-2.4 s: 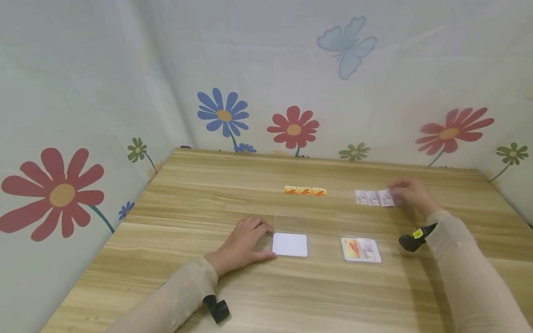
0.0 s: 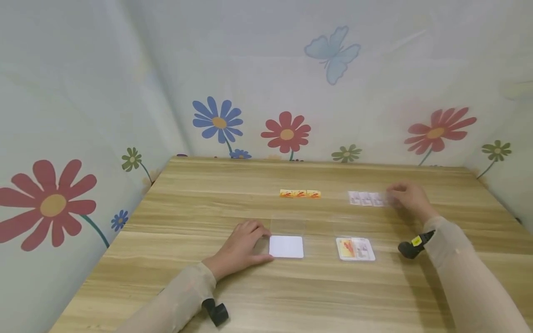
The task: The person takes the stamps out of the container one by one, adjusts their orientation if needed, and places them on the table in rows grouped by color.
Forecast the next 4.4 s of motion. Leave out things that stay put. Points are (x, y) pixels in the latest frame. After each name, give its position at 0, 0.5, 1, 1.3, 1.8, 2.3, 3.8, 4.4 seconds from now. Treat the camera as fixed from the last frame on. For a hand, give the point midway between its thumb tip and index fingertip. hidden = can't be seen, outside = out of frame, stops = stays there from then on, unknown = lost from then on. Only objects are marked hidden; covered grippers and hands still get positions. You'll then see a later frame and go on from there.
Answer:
left hand: (267, 245) (267, 244) (272, 238) (278, 236) (287, 240) (300, 244) (328, 244) (329, 246)
right hand: (379, 190) (383, 189) (383, 190) (380, 192) (373, 201) (370, 209) (342, 231) (339, 238)

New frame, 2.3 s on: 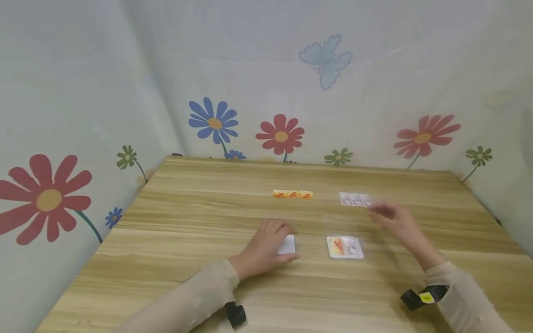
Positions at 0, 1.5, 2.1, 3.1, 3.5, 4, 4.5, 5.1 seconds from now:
left hand: (293, 243) (320, 243) stops
right hand: (361, 209) (334, 230) (331, 238) (329, 239) (329, 239) (330, 237) (330, 237) (338, 230)

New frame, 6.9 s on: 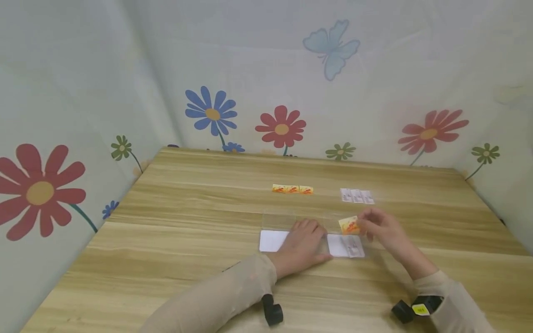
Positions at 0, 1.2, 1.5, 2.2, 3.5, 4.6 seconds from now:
yellow and red stamp: (349, 225) (342, 199) (336, 193) (331, 188) (322, 189) (322, 190)
right hand: (349, 219) (342, 194) (337, 189) (331, 184) (323, 187) (323, 189)

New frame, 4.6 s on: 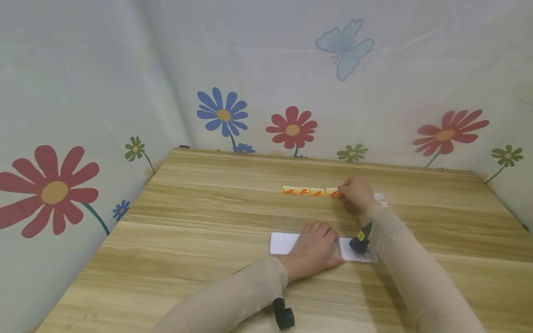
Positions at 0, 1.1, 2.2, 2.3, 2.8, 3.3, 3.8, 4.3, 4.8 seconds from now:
right hand: (334, 191) (337, 184) (347, 183) (348, 183) (356, 188) (360, 195) (363, 211) (367, 221) (364, 231)

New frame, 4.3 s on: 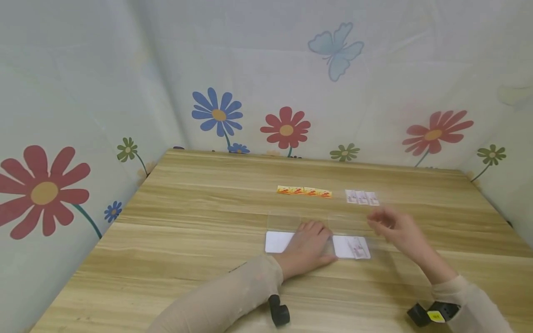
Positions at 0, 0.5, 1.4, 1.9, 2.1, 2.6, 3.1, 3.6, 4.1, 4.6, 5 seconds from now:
pale pink stamp: (359, 248) (359, 248) (359, 248) (358, 247) (359, 247) (359, 246) (360, 245) (360, 243) (361, 243) (364, 239) (369, 232)
right hand: (360, 219) (356, 229) (350, 236) (350, 237) (351, 237) (354, 235) (356, 233) (356, 232) (357, 230) (360, 228) (366, 221)

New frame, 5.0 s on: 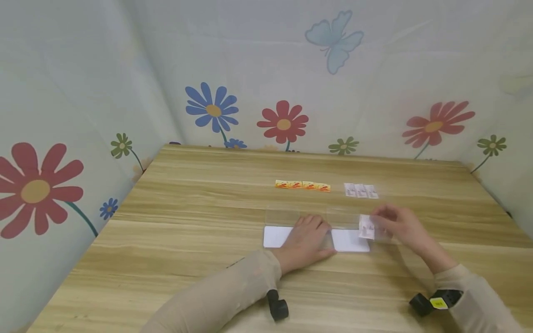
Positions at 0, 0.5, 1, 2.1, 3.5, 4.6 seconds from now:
pale pink stamp: (366, 227) (370, 216) (371, 208) (376, 194) (382, 187) (385, 191)
right hand: (364, 215) (366, 205) (366, 196) (368, 183) (374, 177) (379, 182)

